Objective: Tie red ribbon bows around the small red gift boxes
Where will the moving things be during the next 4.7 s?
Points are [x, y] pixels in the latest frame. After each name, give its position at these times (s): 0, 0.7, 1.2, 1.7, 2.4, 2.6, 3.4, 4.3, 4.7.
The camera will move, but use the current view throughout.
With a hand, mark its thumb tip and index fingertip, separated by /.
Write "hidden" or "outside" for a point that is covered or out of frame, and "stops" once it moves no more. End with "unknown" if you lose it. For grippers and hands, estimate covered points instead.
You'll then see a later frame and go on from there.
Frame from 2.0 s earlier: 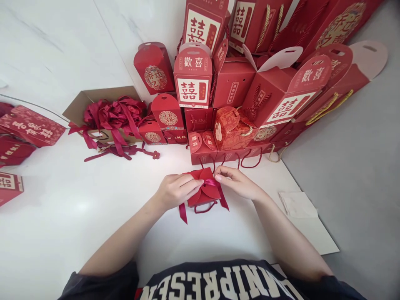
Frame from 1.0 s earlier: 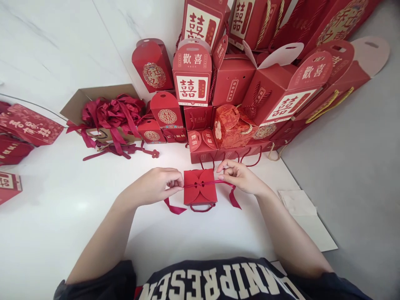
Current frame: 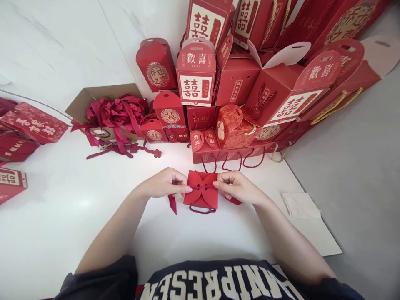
red satin ribbon: [202, 187] [200, 188] [200, 188] [202, 188] [198, 191] [197, 190] [198, 189] [197, 186] [194, 187]
left hand: [192, 190]/[179, 196] [181, 197]/[179, 200] [188, 199]/[187, 182] [195, 188]/[192, 192] [178, 199]/[178, 200] [174, 201]/[174, 201] [186, 196]/[184, 199] [198, 192]/[199, 183] [198, 195]/[197, 188]
right hand: [213, 182]/[226, 193] [215, 184]/[227, 192] [215, 184]/[223, 192] [211, 185]/[220, 192] [214, 188]/[224, 196] [213, 187]/[222, 195] [212, 186]/[219, 195] [221, 190]/[223, 195] [199, 191]/[191, 186]

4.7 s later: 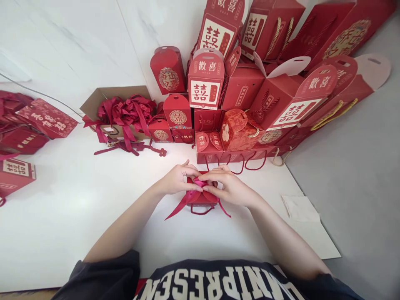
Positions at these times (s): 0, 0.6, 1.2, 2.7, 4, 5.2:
red satin ribbon: [199, 183] [201, 182] [200, 185] [206, 180] [204, 184] [203, 188]
left hand: [203, 191]/[202, 185] [204, 183]/[197, 181] [202, 177]/[198, 183] [199, 183]/[202, 187] [190, 184]/[185, 189] [193, 187]/[195, 187]
right hand: [204, 187]/[196, 183] [209, 176]/[207, 180] [207, 181]/[207, 183] [209, 180]/[202, 178] [220, 185]/[220, 185] [215, 182]/[215, 188]

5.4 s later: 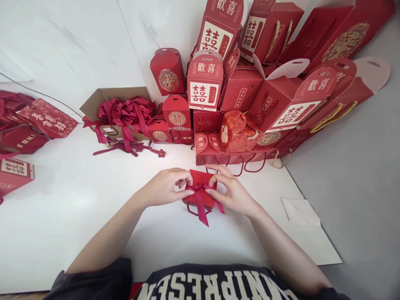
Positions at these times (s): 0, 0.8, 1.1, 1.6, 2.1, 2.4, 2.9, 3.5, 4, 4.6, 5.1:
left hand: [193, 191]/[189, 188] [193, 191]/[188, 193] [201, 185]/[184, 189] [201, 196]/[184, 193] [200, 197]/[184, 192] [199, 197]/[183, 193] [197, 195]/[179, 188] [192, 186]/[177, 188] [190, 189]/[175, 190] [195, 186]/[172, 187] [196, 187]/[173, 184]
right hand: [209, 190]/[212, 189] [213, 190]/[216, 189] [213, 202]/[217, 199] [232, 182]/[228, 185] [208, 191]/[209, 186] [206, 190]/[210, 192] [208, 189]/[214, 191] [208, 185]/[212, 190] [208, 184]/[212, 191] [214, 176]/[219, 184] [211, 199]/[221, 211]

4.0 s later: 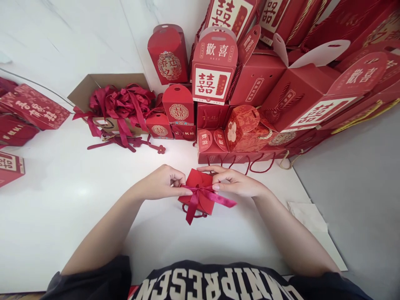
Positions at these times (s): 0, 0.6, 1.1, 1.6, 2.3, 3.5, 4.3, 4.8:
left hand: [192, 193]/[176, 193] [198, 190]/[172, 190] [198, 190]/[173, 186] [204, 189]/[180, 193] [204, 194]/[180, 191] [203, 193]/[184, 195] [204, 189]/[201, 188] [195, 195]/[190, 183]
right hand: [213, 188]/[216, 196] [220, 179]/[224, 187] [216, 204]/[225, 216] [231, 189]/[227, 191] [208, 191]/[219, 193] [208, 184]/[214, 189] [209, 182]/[218, 186] [214, 174]/[214, 182]

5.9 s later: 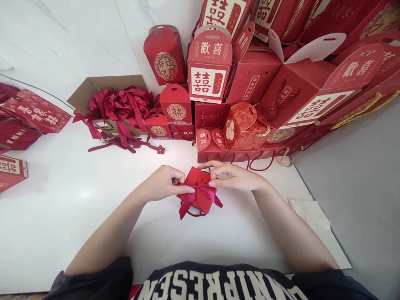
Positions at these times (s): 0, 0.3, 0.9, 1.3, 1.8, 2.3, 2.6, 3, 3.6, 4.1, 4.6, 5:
small red gift box with plain petal flaps: [198, 190] [198, 190] [197, 189] [197, 190] [199, 190] [197, 190] [197, 189] [197, 189] [198, 189] [198, 189] [189, 203] [164, 194]
red satin ribbon: [198, 188] [197, 189] [197, 188] [197, 187] [200, 186] [197, 186] [197, 185] [199, 186] [198, 184] [197, 186] [186, 201] [155, 191]
left hand: [194, 190]/[173, 189] [193, 191]/[173, 188] [192, 194]/[176, 190] [195, 188]/[177, 189] [201, 190]/[177, 188] [196, 195]/[174, 188] [198, 187]/[174, 187] [203, 185]/[179, 189] [191, 181]/[177, 186] [182, 169]/[179, 167] [192, 214]/[188, 172] [167, 205]/[153, 163]
right hand: [211, 185]/[216, 190] [211, 185]/[216, 191] [211, 184]/[217, 189] [211, 182]/[217, 190] [206, 168]/[204, 181] [206, 178]/[217, 184] [205, 179]/[217, 184] [204, 178]/[216, 181] [210, 170]/[202, 173] [220, 170]/[218, 169] [220, 190]/[220, 195] [222, 190]/[223, 195]

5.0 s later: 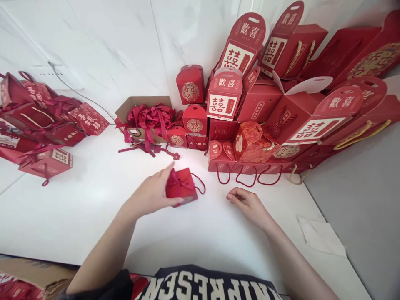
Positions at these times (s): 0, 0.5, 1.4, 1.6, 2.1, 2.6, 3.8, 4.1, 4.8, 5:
small red gift box with plain petal flaps: [182, 187] [57, 161] [78, 155] stops
red satin ribbon: [176, 182] [50, 160] [66, 146] stops
red satin ribbon: hidden hidden [191, 133] [209, 142] [232, 158] [303, 172] [236, 197] [233, 196] [233, 197] [232, 203]
small red gift box with printed characters: [222, 152] [222, 152] [222, 152] [222, 152] [222, 152] [222, 152] [210, 181] [211, 180] stops
left hand: [181, 199]/[173, 163] [122, 152]/[103, 145] [186, 132]/[189, 129] [211, 153]/[212, 140] [223, 178]/[224, 176] [210, 224]/[207, 224] [208, 184]/[212, 183] [210, 186]/[213, 181] [214, 186]/[221, 179] [215, 184]/[220, 178]
right hand: [230, 195]/[230, 201] [228, 194]/[229, 200] [223, 185]/[219, 188] [219, 159]/[213, 150] [243, 141]/[233, 143] outside/[384, 118] [228, 182]/[232, 183] [228, 186]/[231, 188] [231, 187]/[232, 188] [225, 188]/[227, 190]

